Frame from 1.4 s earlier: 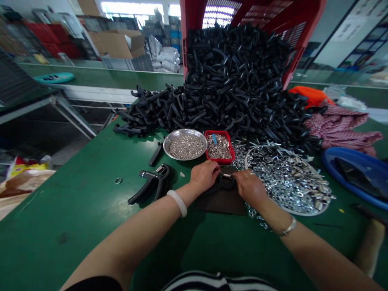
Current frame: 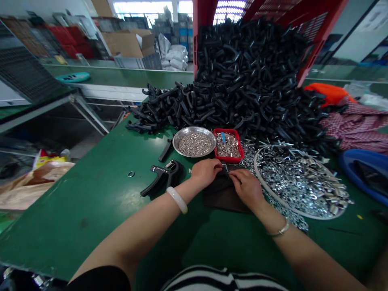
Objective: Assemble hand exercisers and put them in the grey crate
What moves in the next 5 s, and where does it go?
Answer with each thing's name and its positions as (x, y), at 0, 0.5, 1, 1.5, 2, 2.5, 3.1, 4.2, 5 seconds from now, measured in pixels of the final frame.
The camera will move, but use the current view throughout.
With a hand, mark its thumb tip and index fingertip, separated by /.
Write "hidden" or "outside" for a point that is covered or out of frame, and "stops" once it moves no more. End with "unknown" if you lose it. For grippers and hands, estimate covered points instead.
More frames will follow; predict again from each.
black hand exerciser: (223, 179) (223, 179) (223, 179) (222, 179) (222, 178) (226, 182) (225, 178) (229, 180) (232, 180)
left hand: (221, 169)/(221, 168) (219, 169)/(220, 168) (219, 169)/(220, 169) (219, 169)/(220, 168) (219, 169)/(220, 168) (233, 169)/(231, 171) (224, 169)/(225, 169) (226, 170)/(229, 168) (229, 174)/(228, 174)

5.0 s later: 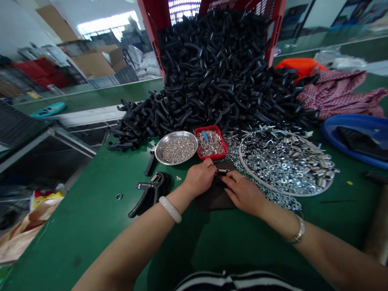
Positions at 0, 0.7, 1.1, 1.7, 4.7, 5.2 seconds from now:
black hand exerciser: (218, 178) (218, 178) (220, 177) (220, 177) (162, 186) (162, 186)
wooden-handled hammer: (378, 221) (383, 215) (386, 211) (275, 178) hidden (378, 208)
left hand: (214, 172)/(213, 172) (212, 180)/(218, 173) (214, 191)/(217, 175) (212, 191)/(217, 174) (159, 130)/(156, 126) (231, 128)/(225, 124)

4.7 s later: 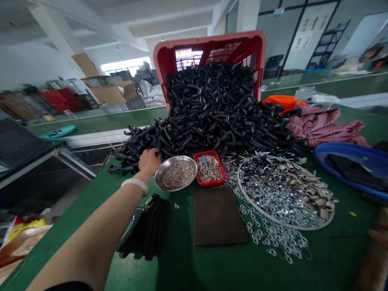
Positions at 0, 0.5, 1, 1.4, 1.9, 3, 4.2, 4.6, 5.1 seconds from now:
black slotted exerciser handle: hidden hidden (226, 145) (242, 165) (245, 172) (253, 179) (218, 207) (219, 206) (227, 222)
metal coil spring: hidden hidden hidden hidden (288, 171) (304, 200) (249, 198) (247, 199) (229, 196)
left hand: (161, 155)/(158, 151) (229, 153)/(223, 149) (229, 149)/(222, 145) (238, 164)/(233, 167) (249, 178)/(241, 173) (266, 184)/(262, 186) (239, 205)/(237, 201) (240, 206)/(238, 201) (235, 212)/(235, 211)

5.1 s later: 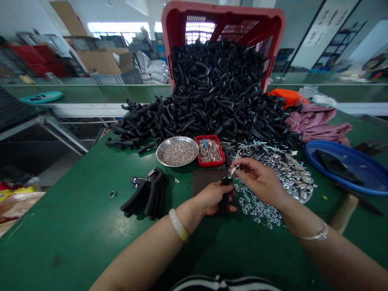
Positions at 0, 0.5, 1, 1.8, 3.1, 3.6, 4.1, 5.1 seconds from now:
black slotted exerciser handle: (225, 194) (217, 193) (216, 184) (217, 186) (213, 188) (213, 186) (211, 185) (215, 176)
metal coil spring: (233, 171) (230, 172) (221, 168) (219, 170) (215, 170) (215, 170) (210, 169) (213, 160)
black adjustment knob screw: hidden hidden hidden hidden hidden (263, 146) (230, 154) (223, 175)
left hand: (234, 186)/(234, 186) (230, 182)/(231, 183) (219, 167)/(225, 174) (221, 169)/(225, 175) (221, 170)/(221, 173) (222, 169)/(221, 173) (214, 166)/(218, 171) (216, 163)/(219, 172)
right hand: (238, 173)/(233, 165) (234, 167)/(231, 164) (247, 172)/(245, 172) (243, 173)/(242, 173) (221, 176)/(218, 172) (262, 146)/(263, 146) (231, 157)/(230, 149) (223, 176)/(223, 175)

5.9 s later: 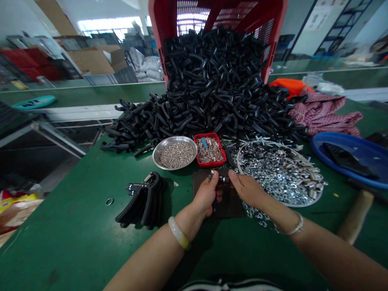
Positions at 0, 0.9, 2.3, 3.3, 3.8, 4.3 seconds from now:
wooden-handled hammer: (356, 216) (356, 216) (356, 216) (373, 216) (383, 216) (253, 180)
black slotted exerciser handle: (219, 184) (216, 180) (208, 181) (214, 183) (212, 182) (210, 181)
metal coil spring: (212, 174) (218, 170) (225, 182) stops
black adjustment knob screw: (225, 179) (223, 182) (219, 188) stops
left hand: (219, 169)/(220, 180) (233, 188)/(223, 183) (214, 150)/(213, 150) (220, 175)/(220, 172) (224, 198)/(215, 170) (221, 193)/(210, 176)
right hand: (228, 176)/(229, 185) (229, 178)/(231, 197) unknown

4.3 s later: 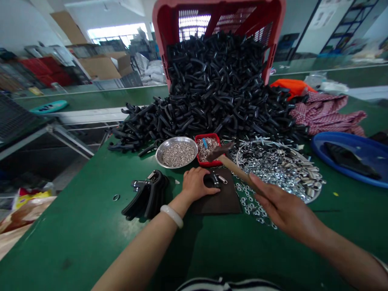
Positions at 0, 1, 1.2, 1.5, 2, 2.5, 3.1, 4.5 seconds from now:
wooden-handled hammer: (242, 174) (351, 221) stops
black slotted exerciser handle: (209, 179) (218, 165) (235, 168) (229, 174) (222, 186) (220, 182) (227, 186) (224, 189)
metal coil spring: (222, 179) (229, 157) (230, 160) (230, 163) (230, 169) (233, 165) (227, 175) (228, 182)
black adjustment knob screw: (216, 184) (229, 171) (242, 174) (241, 178) hidden hidden hidden hidden
black curved exerciser handle: hidden hidden hidden (147, 140) (143, 142) (204, 173) (210, 181) (213, 184)
left hand: (219, 190)/(209, 174) (234, 180)/(216, 161) (241, 180)/(228, 160) (159, 144)/(155, 144) (155, 139)/(150, 140) (214, 151)/(215, 162) (220, 169)/(219, 178) (218, 172)/(221, 185)

